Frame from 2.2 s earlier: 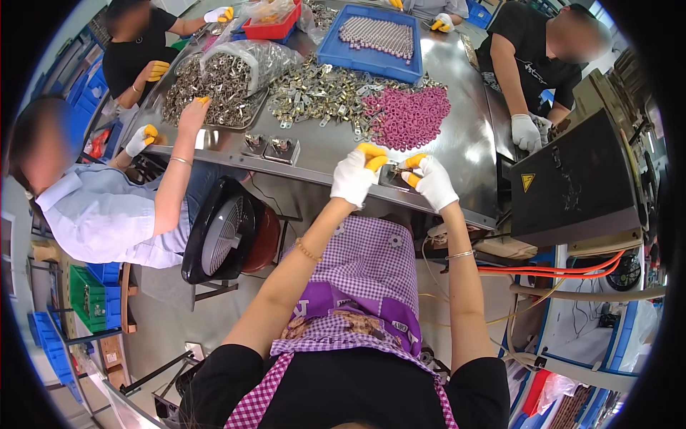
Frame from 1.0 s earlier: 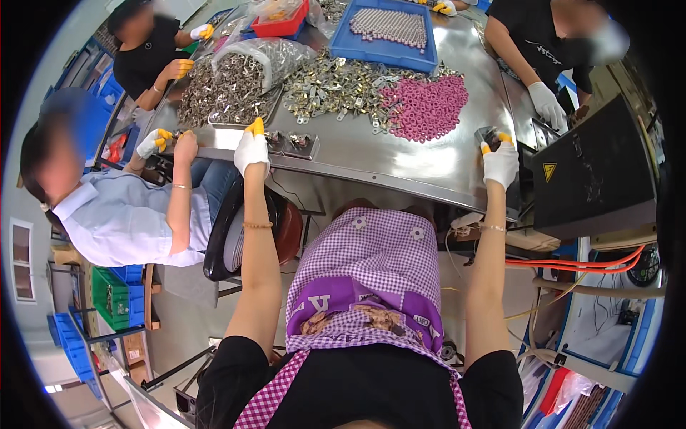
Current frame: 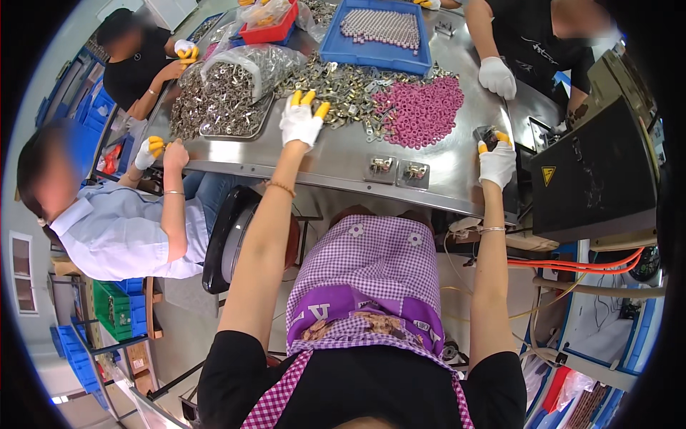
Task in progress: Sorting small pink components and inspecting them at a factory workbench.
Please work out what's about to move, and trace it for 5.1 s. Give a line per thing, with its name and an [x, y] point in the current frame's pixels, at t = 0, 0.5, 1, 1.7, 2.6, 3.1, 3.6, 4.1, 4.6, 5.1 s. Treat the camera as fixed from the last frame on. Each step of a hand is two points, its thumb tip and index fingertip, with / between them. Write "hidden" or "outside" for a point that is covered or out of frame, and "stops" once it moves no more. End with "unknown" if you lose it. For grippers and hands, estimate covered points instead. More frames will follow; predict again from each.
square metal assembly jig: [414, 174] [414, 174] [414, 174] [414, 174] [416, 175] [419, 177] [451, 165] [491, 134] [499, 123] hidden
left hand: [325, 105]/[311, 94] [341, 103]/[333, 94] [343, 138]/[339, 135] [369, 149]/[367, 136] [394, 163]/[394, 154] [402, 163]/[398, 158] [352, 156]/[349, 142] [367, 144]/[364, 132] [373, 161]/[369, 153] [376, 162]/[372, 155]

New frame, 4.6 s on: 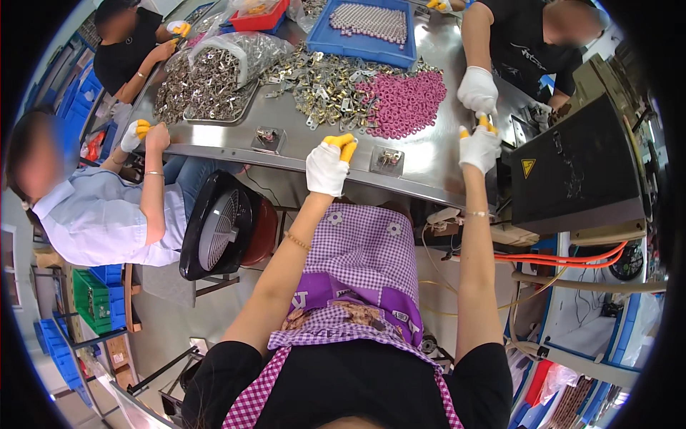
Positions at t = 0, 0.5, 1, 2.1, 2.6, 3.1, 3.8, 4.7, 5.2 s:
square metal assembly jig: [387, 161] [387, 161] [388, 159] [392, 164] [473, 134] [475, 135] hidden hidden hidden
square metal assembly jig: [267, 139] [267, 139] [267, 139] [267, 139] [267, 139] [351, 152] [397, 163] [395, 161] [402, 165]
square metal assembly jig: hidden hidden hidden [241, 139] [244, 140] [317, 147] [380, 158] stops
left hand: [354, 148]/[350, 141] [356, 150]/[353, 143] [351, 151]/[348, 140] [380, 150]/[373, 139] [241, 120]/[231, 121] [301, 133]/[299, 130] [317, 129]/[314, 125] [386, 137]/[382, 133] [389, 150]/[383, 147]
right hand: [470, 130]/[484, 124] [411, 132]/[411, 128] [404, 151]/[404, 146] [403, 178]/[404, 158] [471, 142]/[481, 134] [471, 138]/[484, 134] [417, 150]/[413, 145] [404, 166]/[403, 155] [403, 167]/[405, 154]

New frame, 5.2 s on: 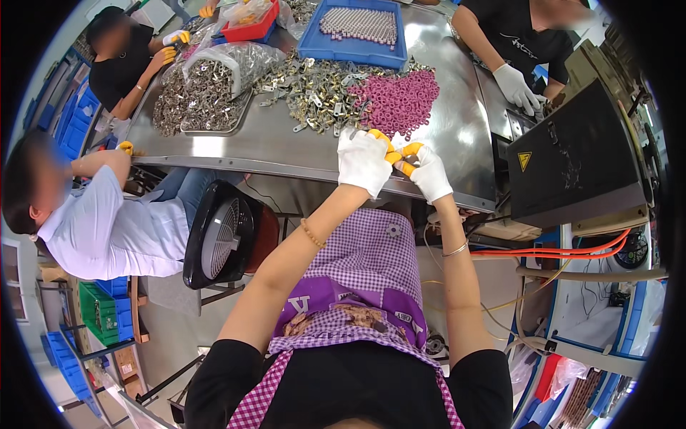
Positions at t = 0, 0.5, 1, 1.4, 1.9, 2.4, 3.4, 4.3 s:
square metal assembly jig: [398, 166] [401, 165] [465, 126] [467, 123] hidden hidden hidden hidden
square metal assembly jig: [364, 163] [364, 163] [364, 163] [364, 163] [364, 163] [364, 163] [376, 166] [467, 131]
left hand: [383, 152]/[378, 149] [367, 149]/[362, 138] [349, 150]/[342, 136] [331, 140]/[325, 129] [346, 151]/[341, 142] [346, 152]/[342, 142] [378, 155]/[373, 150] [313, 132]/[308, 127]
right hand: [399, 168]/[400, 155] [414, 181]/[414, 161] [464, 132]/[475, 127] [462, 130]/[474, 129] [454, 128]/[462, 124] [422, 139]/[424, 134] [387, 170]/[388, 153] [467, 139]/[477, 127]

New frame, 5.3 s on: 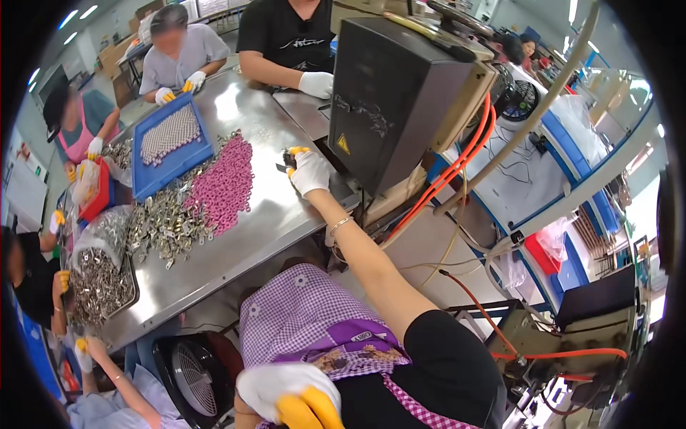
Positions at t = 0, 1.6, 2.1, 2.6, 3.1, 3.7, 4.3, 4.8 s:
square metal assembly jig: hidden hidden [159, 298] [159, 298] [159, 298] [159, 298] [178, 285] [249, 238]
left hand: [269, 365]/[287, 371] [247, 252]/[242, 243] [244, 248]/[241, 242] [245, 248]/[242, 241] [244, 245]/[240, 240] [186, 263]/[178, 258] [159, 281]/[157, 278] [212, 260]/[207, 255]
right hand: [294, 170]/[302, 160] [290, 169]/[298, 161] [290, 167]/[298, 160] [294, 148]/[305, 131] [270, 217]/[278, 209] [262, 218]/[264, 209] [271, 214]/[275, 208] [274, 219]/[274, 214]

